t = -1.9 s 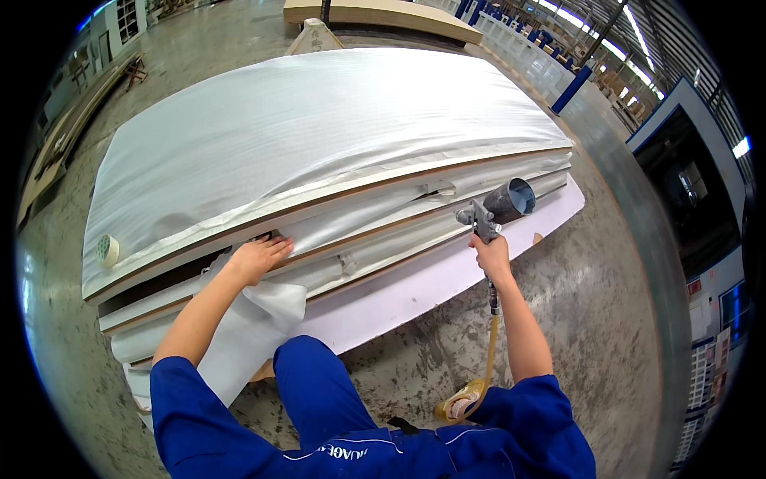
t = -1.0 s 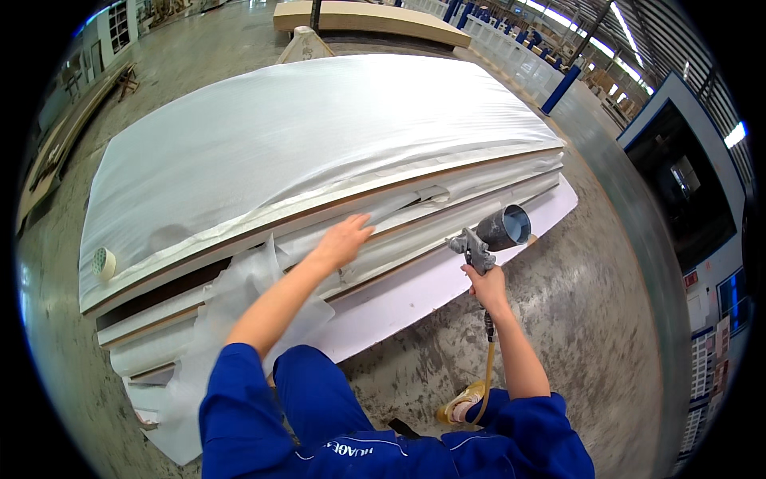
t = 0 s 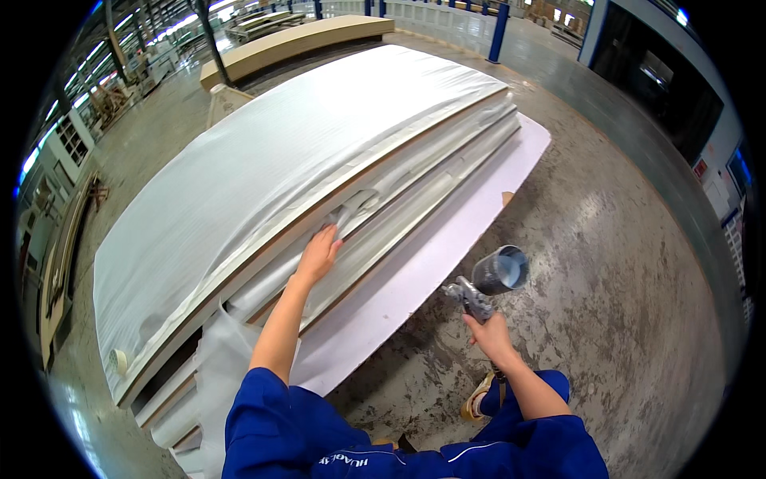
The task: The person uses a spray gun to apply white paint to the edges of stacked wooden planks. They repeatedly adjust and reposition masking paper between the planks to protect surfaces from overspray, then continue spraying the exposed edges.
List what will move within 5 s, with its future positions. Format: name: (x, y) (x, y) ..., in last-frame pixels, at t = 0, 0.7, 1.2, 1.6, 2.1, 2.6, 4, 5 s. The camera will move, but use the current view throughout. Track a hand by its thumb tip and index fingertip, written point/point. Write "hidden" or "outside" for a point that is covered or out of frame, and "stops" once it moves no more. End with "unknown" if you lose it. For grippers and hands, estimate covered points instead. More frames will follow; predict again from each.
spray gun with paint cup: (485, 285) (459, 302) (401, 356) (374, 395) (364, 395) stops
left hand: (339, 244)/(337, 229) (385, 382)/(390, 375) (368, 429)/(361, 426) (418, 445)/(405, 433) (424, 458)/(415, 441) (419, 464)/(413, 449) outside outside
right hand: (466, 317)/(473, 329) (447, 334)/(452, 337) (411, 381)/(407, 368) (391, 411)/(383, 401) (385, 406)/(377, 398) (386, 409)/(376, 388) (527, 433)/(526, 424) outside

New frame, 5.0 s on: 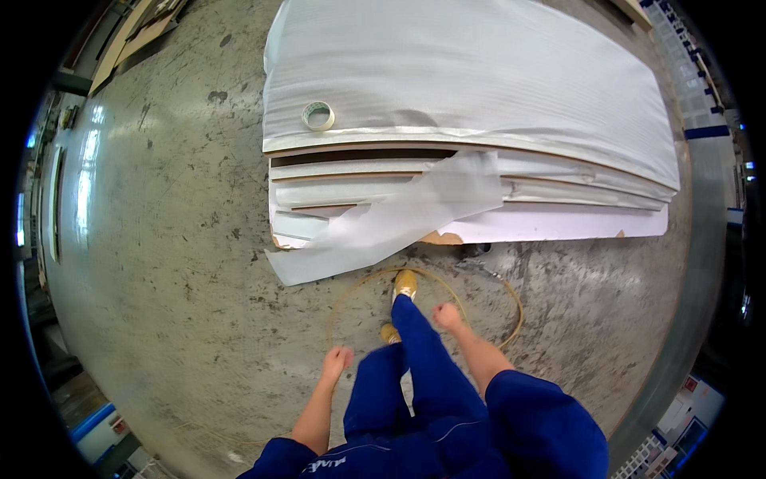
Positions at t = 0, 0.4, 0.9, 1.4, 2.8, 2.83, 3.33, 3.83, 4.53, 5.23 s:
torn white foam sheet: (401, 219) (401, 219) (386, 224) (388, 234) (233, 229) stops
white foam masking sheet with taped edge: (347, 192) (347, 192) (347, 192) (347, 192) (372, 196) (372, 197) (369, 196) (368, 193) (365, 194) (377, 198)
left hand: (345, 349)/(350, 352) (348, 270)/(353, 273) (338, 286)/(352, 298) (333, 275)/(342, 274) (286, 205)/(282, 203) (284, 204)/(281, 204) (281, 206)/(279, 208) (277, 204)/(275, 207) (273, 197)/(274, 203) (262, 212)/(279, 225)
right hand: (435, 305)/(435, 309) (430, 244)/(431, 244) (392, 247)/(390, 249) (362, 284)/(360, 285) (393, 328)/(391, 331) (395, 329)/(392, 331) (386, 326)/(384, 329) (380, 320)/(379, 323) (377, 203)/(369, 204) (385, 198)/(384, 205)

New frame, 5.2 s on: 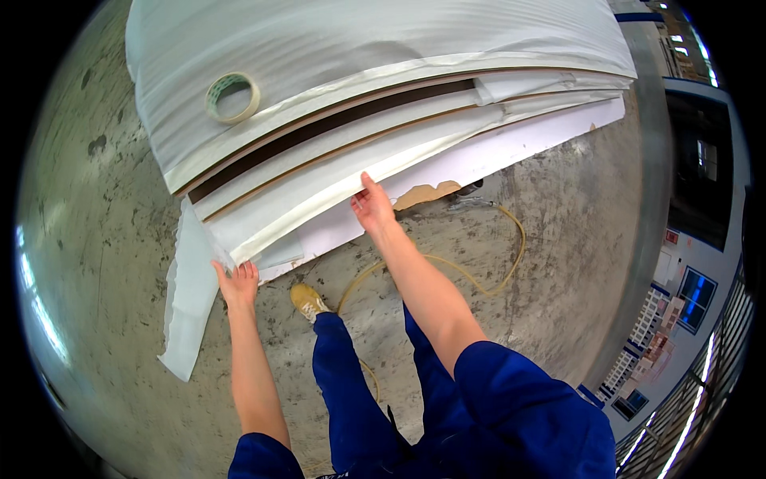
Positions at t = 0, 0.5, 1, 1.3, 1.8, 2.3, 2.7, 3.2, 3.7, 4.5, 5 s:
white foam masking sheet with taped edge: (353, 176) (350, 172) (361, 173) (361, 176) (364, 180) (367, 185) (370, 186) (371, 198) (365, 219) (362, 282) (336, 202)
left hand: (209, 261)/(235, 261) (244, 229)/(252, 231) (249, 257)/(252, 257) (249, 263)/(251, 263) (241, 279)/(244, 279) (236, 296)/(237, 293) (237, 299)/(238, 298) (257, 309)/(258, 307) (256, 314)/(253, 313) (235, 365)/(233, 355) (197, 327)/(198, 318)
right hand: (363, 171)/(363, 180) (352, 176)/(357, 187) (447, 138)/(437, 143) (448, 140)/(444, 142) (441, 148)/(437, 150) (455, 165)/(447, 162) (454, 178)/(447, 174) (472, 192)/(472, 191) (451, 244)/(453, 242) (482, 264)/(482, 254) (481, 176)/(481, 169)

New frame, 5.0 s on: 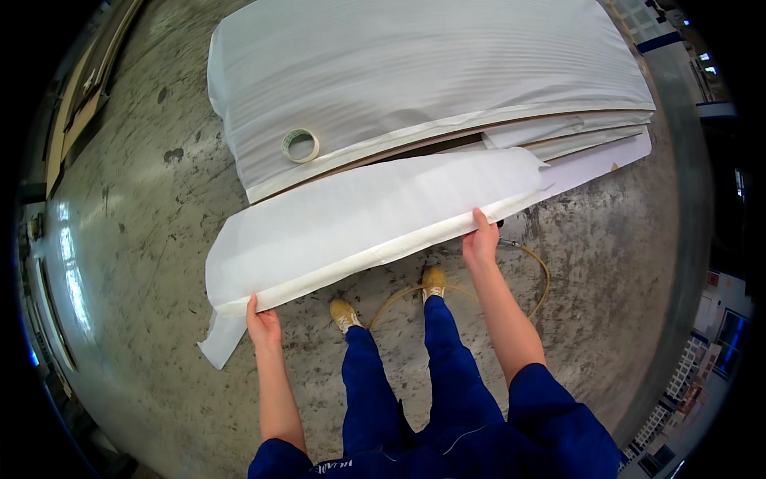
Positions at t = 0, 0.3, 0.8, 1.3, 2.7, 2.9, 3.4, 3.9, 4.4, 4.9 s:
white foam masking sheet with taped edge: (371, 225) (397, 243) (382, 213) (365, 190) (363, 182) (369, 181) (389, 173) (392, 173) (391, 181) (398, 177)
left hand: (252, 298)/(254, 293) (281, 340)/(283, 334) (262, 259)/(263, 254) (269, 235)/(269, 225) (331, 207)/(327, 192) (331, 202)/(327, 186) (317, 184)/(311, 170) (291, 183)/(283, 171) (312, 211)/(302, 197) (364, 199)/(365, 180)
right hand: (477, 210)/(480, 206) (497, 252)/(502, 247) (481, 170)/(485, 168) (459, 164)/(456, 156) (426, 161)/(422, 153) (422, 156)/(418, 146) (462, 144)/(460, 131) (458, 158)/(467, 141) (463, 184)/(460, 177) (459, 163)/(460, 164)

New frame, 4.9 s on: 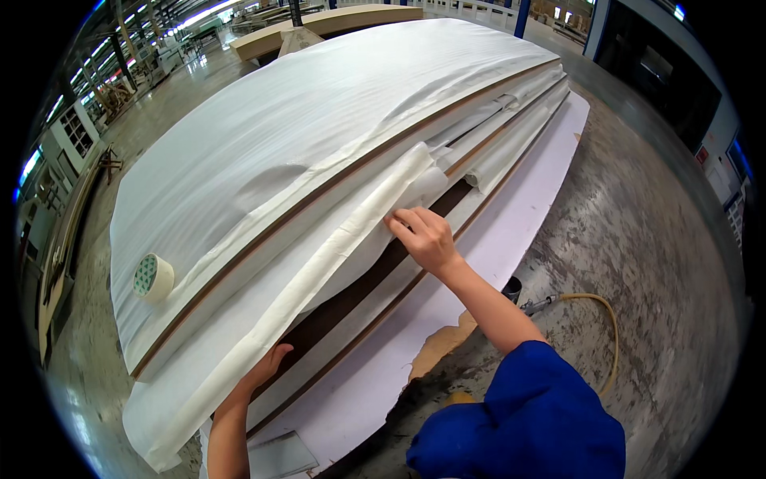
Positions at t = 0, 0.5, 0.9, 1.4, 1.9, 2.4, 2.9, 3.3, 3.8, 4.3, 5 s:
white foam masking sheet with taped edge: (299, 281) (291, 279) (278, 302) (243, 339) (219, 359) (207, 372) (204, 360) (213, 368) (205, 364) (218, 355) (221, 326)
left hand: (290, 347)/(282, 318) (275, 313)/(259, 287) (222, 396)/(203, 376) (176, 399)/(163, 392) (210, 467)/(210, 467) (169, 416)/(146, 391) (144, 378)/(130, 361) (252, 449)/(248, 446) (167, 420)/(173, 401) (204, 400)/(195, 390) (218, 370)/(199, 354)
right hand: (398, 221)/(400, 222) (390, 210)/(388, 199) (391, 217)/(391, 206) (372, 246)/(367, 234) (310, 355)/(288, 358) (263, 364)/(237, 354) (244, 332)/(208, 334) (240, 356)/(203, 345) (272, 383)/(241, 370) (260, 346)/(259, 337) (256, 340)/(234, 322)

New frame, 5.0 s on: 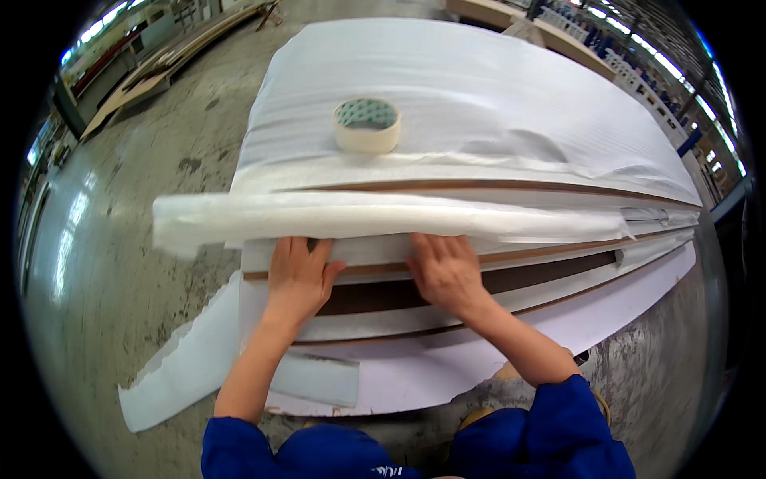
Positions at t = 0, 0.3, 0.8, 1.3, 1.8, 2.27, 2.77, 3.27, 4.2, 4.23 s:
white foam masking sheet with taped edge: (389, 222) (413, 209) (412, 213) (415, 212) (417, 213) (403, 230) (406, 239) (421, 238) (408, 245) (408, 245)
left hand: (340, 261)/(331, 232) (362, 266)/(361, 230) (377, 266)/(378, 223) (398, 263)/(383, 217) (412, 264)/(404, 220) (289, 260)/(285, 251) (249, 251)/(247, 236) (225, 257)/(219, 240) (254, 315)/(228, 274) (287, 295)/(260, 247)
right hand: (413, 259)/(414, 228) (398, 254)/(406, 213) (399, 252)/(404, 216) (434, 271)/(448, 231) (430, 256)/(445, 217) (459, 264)/(468, 227) (482, 269)/(484, 241) (506, 253)/(506, 237) (568, 245)/(570, 217) (557, 242)/(557, 211)

